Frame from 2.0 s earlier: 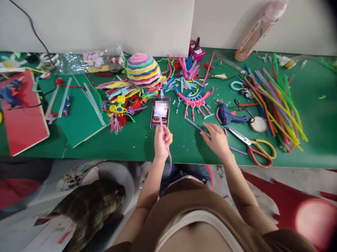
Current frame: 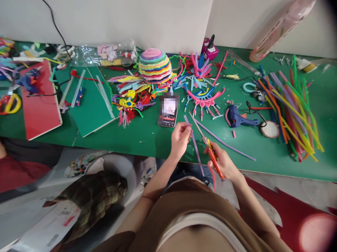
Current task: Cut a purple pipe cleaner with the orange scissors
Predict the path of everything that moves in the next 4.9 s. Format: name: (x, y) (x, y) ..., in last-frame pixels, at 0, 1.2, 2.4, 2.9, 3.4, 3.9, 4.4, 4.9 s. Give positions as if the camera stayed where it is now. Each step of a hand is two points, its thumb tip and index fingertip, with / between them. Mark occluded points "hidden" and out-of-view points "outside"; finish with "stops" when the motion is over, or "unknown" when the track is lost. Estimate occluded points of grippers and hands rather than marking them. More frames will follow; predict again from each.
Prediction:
orange and yellow scissors: (207, 144) (200, 145) (200, 144) (200, 143) (199, 142) (198, 141) (249, 140) (277, 150)
purple pipe cleaner: (195, 145) (195, 142) (195, 142) (195, 142) (194, 142) (193, 141) (193, 144) (206, 150)
left hand: (191, 126)/(189, 127) (190, 128)/(189, 125) (191, 130)/(188, 124) (190, 129)/(188, 125) (190, 129)/(187, 125) (187, 128)/(185, 123) (182, 125)/(180, 127) (192, 129)/(189, 133)
right hand: (205, 160)/(204, 147) (195, 156)/(200, 145) (196, 155)/(199, 144) (195, 156)/(200, 145) (196, 155)/(200, 145) (196, 157)/(200, 145) (245, 151)/(254, 144) (280, 156)/(283, 152)

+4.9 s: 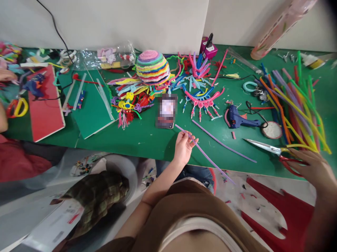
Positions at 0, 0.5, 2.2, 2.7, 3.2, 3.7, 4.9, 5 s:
orange and yellow scissors: (279, 152) (273, 149) stops
purple pipe cleaner: (203, 153) (205, 155) (200, 147) (193, 145) (190, 147) (191, 148) hidden hidden
purple pipe cleaner: (222, 144) (222, 144) hidden (199, 145) (196, 148) (196, 149) hidden hidden
left hand: (189, 131)/(187, 134) (190, 132)/(188, 136) (190, 132)/(188, 137) (186, 134)/(185, 128) (185, 131)/(187, 128) (184, 131)/(185, 128) (180, 143)/(182, 139) (180, 143)/(182, 139)
right hand: (283, 158)/(286, 153) (246, 149)/(247, 143) unknown

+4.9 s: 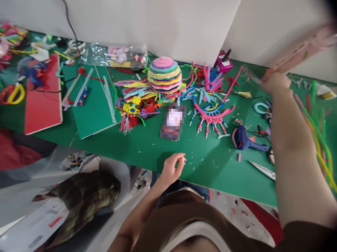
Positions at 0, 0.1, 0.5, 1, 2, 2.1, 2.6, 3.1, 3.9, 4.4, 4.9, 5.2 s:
left hand: (183, 160)/(185, 155) (183, 160)/(185, 156) (182, 159)/(186, 157) (180, 158)/(183, 154) (186, 114)/(176, 97) (186, 114)/(175, 98) (197, 120)/(194, 110) (204, 138)/(208, 138) (200, 140)/(199, 140) (197, 139)/(193, 139) (195, 137)/(194, 136) (194, 136)/(194, 135)
right hand: (259, 81)/(267, 89) (258, 81)/(265, 88) (255, 86)/(262, 86) (260, 79)/(264, 95) (270, 67)/(286, 74) (271, 68)/(288, 72) (289, 57)/(295, 78) unknown

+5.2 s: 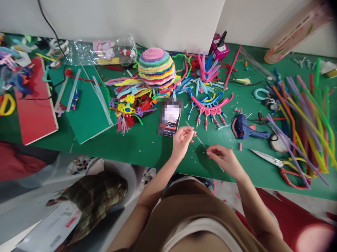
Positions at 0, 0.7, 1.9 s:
thin wire stick: (205, 147) (205, 148) (208, 135)
left hand: (193, 131)/(193, 129) (193, 131)/(195, 129) (172, 125)/(171, 115)
right hand: (207, 152)/(206, 153) (207, 153)/(207, 154) (225, 152)/(222, 152)

